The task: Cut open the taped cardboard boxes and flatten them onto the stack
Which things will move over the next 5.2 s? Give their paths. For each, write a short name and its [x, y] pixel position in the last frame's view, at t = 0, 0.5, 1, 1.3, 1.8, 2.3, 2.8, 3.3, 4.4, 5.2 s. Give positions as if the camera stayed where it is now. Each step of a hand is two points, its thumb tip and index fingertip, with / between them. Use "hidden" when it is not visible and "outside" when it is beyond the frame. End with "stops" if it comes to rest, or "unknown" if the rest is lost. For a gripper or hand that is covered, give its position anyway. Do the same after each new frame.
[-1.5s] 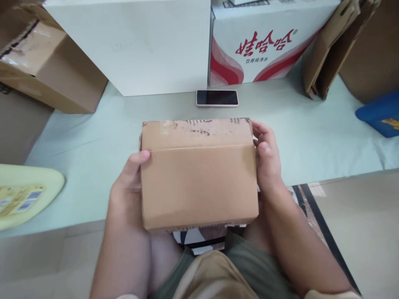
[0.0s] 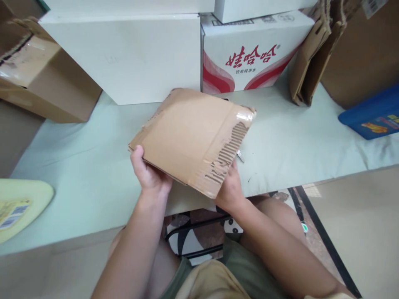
small brown cardboard box with torn flaps: [193, 140] [168, 157] [181, 167] outside [282, 77] stops
brown cardboard box with clear tape: [50, 79] [50, 79] [50, 79] [50, 79] [50, 79] [50, 79] [50, 79] [24, 139] [170, 159] [174, 163]
left hand: [137, 144]/[150, 134] [101, 154]/[116, 138] [87, 146]/[124, 132] [79, 145]/[120, 129] [79, 144]/[118, 129] [57, 152]/[89, 150] outside/[13, 197] outside unknown

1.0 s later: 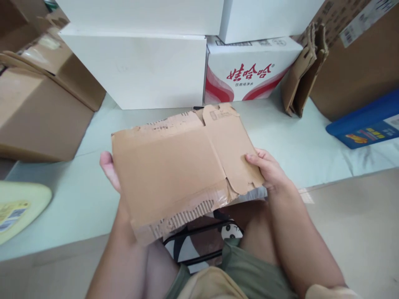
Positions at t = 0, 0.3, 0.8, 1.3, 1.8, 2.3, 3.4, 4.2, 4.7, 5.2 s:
small brown cardboard box with torn flaps: [186, 170] [370, 71] [279, 95] stops
brown cardboard box with clear tape: [41, 112] [41, 112] [41, 112] [41, 112] [41, 112] [86, 129] [181, 165] [189, 167] [168, 125] [201, 154]
left hand: [100, 148]/[134, 136] [94, 147]/[130, 134] [94, 147]/[128, 133] [69, 154]/[99, 152] outside/[21, 198] outside unknown
right hand: [245, 155]/[241, 157] [329, 145]/[326, 152] [313, 113]/[319, 114] [227, 142]/[227, 139] [45, 161]/[27, 161] [62, 148]/[66, 163] [228, 173]/[223, 180] [216, 177]/[208, 159] [198, 192]/[187, 168] [225, 185]/[209, 165]

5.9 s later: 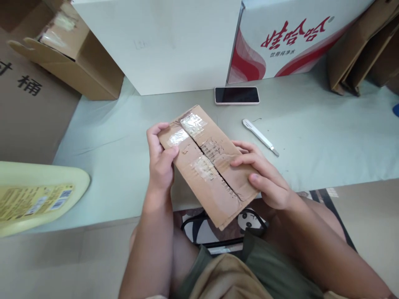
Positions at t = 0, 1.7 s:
white utility knife: [260, 137] [286, 182]
brown cardboard box with clear tape: [209, 166] [230, 182]
left hand: [179, 149]/[166, 128] [196, 151]/[188, 135]
right hand: [246, 177]/[229, 171] [246, 177]/[221, 147]

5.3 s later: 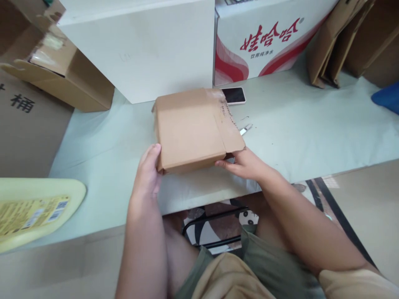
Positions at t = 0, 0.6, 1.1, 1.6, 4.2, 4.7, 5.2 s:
brown cardboard box with clear tape: [196, 130] [188, 130] [185, 156] [167, 145] [375, 55] hidden hidden
brown cardboard box with notched flaps: [65, 71] [65, 71] [65, 71] [65, 71] [65, 71] [65, 71] [74, 82]
left hand: [157, 144]/[161, 149] [136, 141]/[140, 143] unknown
right hand: [214, 162]/[212, 152] [223, 144]/[227, 142] [239, 134]/[225, 132] [235, 131]/[239, 124] [358, 69]/[356, 69] [186, 88]/[184, 89] [62, 97]/[61, 98]

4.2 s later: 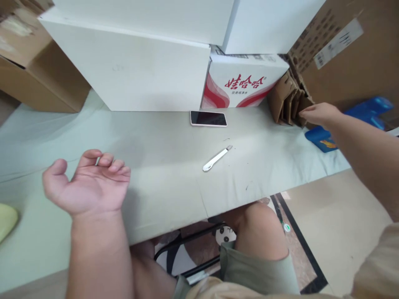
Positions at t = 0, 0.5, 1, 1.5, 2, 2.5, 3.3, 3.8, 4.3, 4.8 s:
brown cardboard box with clear tape: [305, 110] hidden hidden hidden hidden [280, 111] stops
brown cardboard box with notched flaps: [41, 66] [41, 66] [38, 77] [48, 91] [172, 165] [161, 179] [154, 187] [170, 166] [174, 165] [174, 134]
left hand: [58, 158]/[91, 159] outside/[7, 191] outside outside/[1, 188] outside/[32, 153] [72, 150]/[59, 148] unknown
right hand: [298, 116]/[297, 117] [181, 110]/[178, 109] [17, 92]/[13, 93] [41, 119]/[41, 123] [210, 186]/[205, 190] [205, 209]/[194, 204] [210, 209]/[192, 202] [211, 176]/[221, 154] [218, 171]/[215, 150] [206, 190]/[206, 154]

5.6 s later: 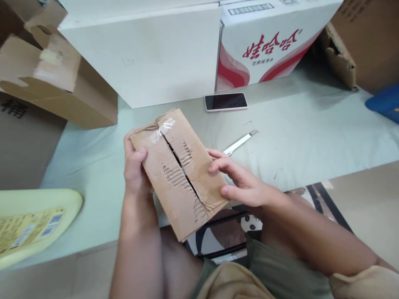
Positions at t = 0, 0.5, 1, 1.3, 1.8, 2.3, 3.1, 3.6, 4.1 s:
white utility knife: [238, 145] [238, 145] [258, 126] [276, 147] [210, 181] [207, 173] [208, 172] [202, 170] [206, 171]
brown cardboard box with notched flaps: [180, 173] [185, 171] [189, 170] [192, 172] [197, 183] [199, 180] [196, 180] stops
right hand: [218, 197]/[208, 177] [231, 155]/[223, 145] [246, 128]/[244, 122] [235, 140]/[238, 139] [186, 176]/[183, 169] [191, 175]/[189, 160] [191, 175]/[189, 159] [190, 172]/[188, 158] [195, 169]/[193, 165]

